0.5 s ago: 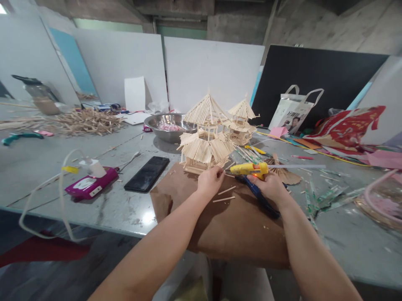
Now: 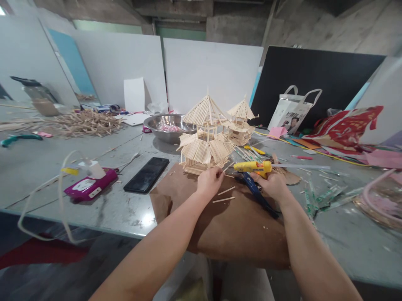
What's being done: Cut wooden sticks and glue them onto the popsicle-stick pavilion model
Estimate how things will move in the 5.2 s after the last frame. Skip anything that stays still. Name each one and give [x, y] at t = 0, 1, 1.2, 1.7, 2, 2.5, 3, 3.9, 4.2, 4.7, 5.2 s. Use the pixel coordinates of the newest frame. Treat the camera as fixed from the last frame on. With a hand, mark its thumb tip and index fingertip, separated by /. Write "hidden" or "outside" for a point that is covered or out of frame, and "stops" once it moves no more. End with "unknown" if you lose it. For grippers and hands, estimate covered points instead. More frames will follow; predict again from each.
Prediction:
yellow hot glue gun: [256, 167] [260, 165] stops
short wooden stick: [226, 169] [227, 168] [227, 168] [227, 168] [227, 168] [227, 167] [208, 147] [204, 131] stops
left hand: [223, 173]/[222, 174] [223, 173]/[223, 175] [223, 173]/[223, 174] [223, 173]/[223, 175] [223, 173]/[223, 174] [223, 171]/[223, 174] [212, 151]/[211, 154] [205, 128]/[201, 134] stops
right hand: [252, 173]/[251, 172] [256, 170]/[257, 173] [257, 169]/[259, 173] [257, 169]/[259, 175] [257, 168]/[259, 175] stops

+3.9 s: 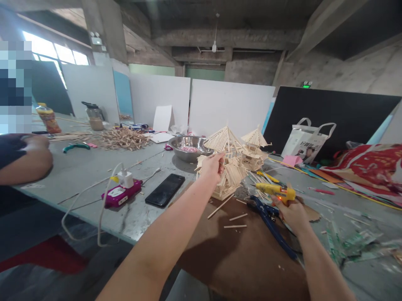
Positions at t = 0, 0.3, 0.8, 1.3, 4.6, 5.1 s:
yellow hot glue gun: [279, 191] [279, 192] [279, 192] [279, 191] [279, 191] [288, 197]

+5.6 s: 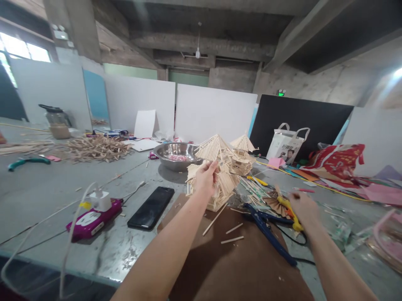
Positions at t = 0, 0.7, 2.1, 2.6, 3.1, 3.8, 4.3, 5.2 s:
yellow hot glue gun: [288, 207] hidden hidden [295, 212] [295, 212] hidden hidden [235, 153]
short wooden stick: [217, 161] [217, 159] [219, 159] [218, 171] [219, 172] [214, 172] [218, 165] [216, 163]
left hand: [217, 161]/[217, 167] [216, 161]/[216, 167] [217, 162]/[217, 166] [222, 174]/[218, 183] [218, 168]/[218, 172] [216, 172]/[216, 175] [219, 164]/[218, 166] [220, 163]/[218, 168]
right hand: [284, 188]/[284, 190] [220, 153]/[219, 158] [223, 152]/[222, 158] [245, 193]/[243, 196] [253, 201]/[250, 202] unknown

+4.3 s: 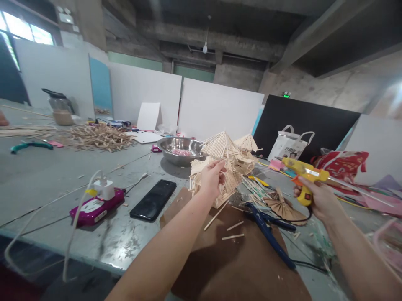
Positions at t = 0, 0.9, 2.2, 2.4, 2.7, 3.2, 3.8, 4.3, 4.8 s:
yellow hot glue gun: hidden [246, 149] [244, 147] [245, 147] [248, 147] [246, 149] [257, 143] [309, 196] [309, 217]
short wooden stick: [224, 161] [222, 159] [222, 158] [222, 158] [223, 157] [222, 158] [224, 161] [237, 174] [227, 158]
left hand: [226, 160]/[224, 163] [226, 160]/[224, 164] [226, 160]/[223, 164] [226, 159]/[222, 164] [225, 159]/[222, 163] [225, 159]/[222, 162] [226, 161]/[224, 164] [241, 176]/[235, 186] [226, 159]/[223, 170]

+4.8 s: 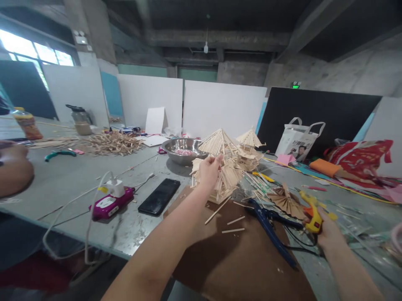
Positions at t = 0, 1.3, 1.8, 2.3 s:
long wooden stick: [217, 211] [217, 211] [217, 211] [234, 205]
left hand: [222, 156]/[219, 166] [219, 152]/[219, 166] [222, 158]/[218, 172] [239, 208]/[239, 211]

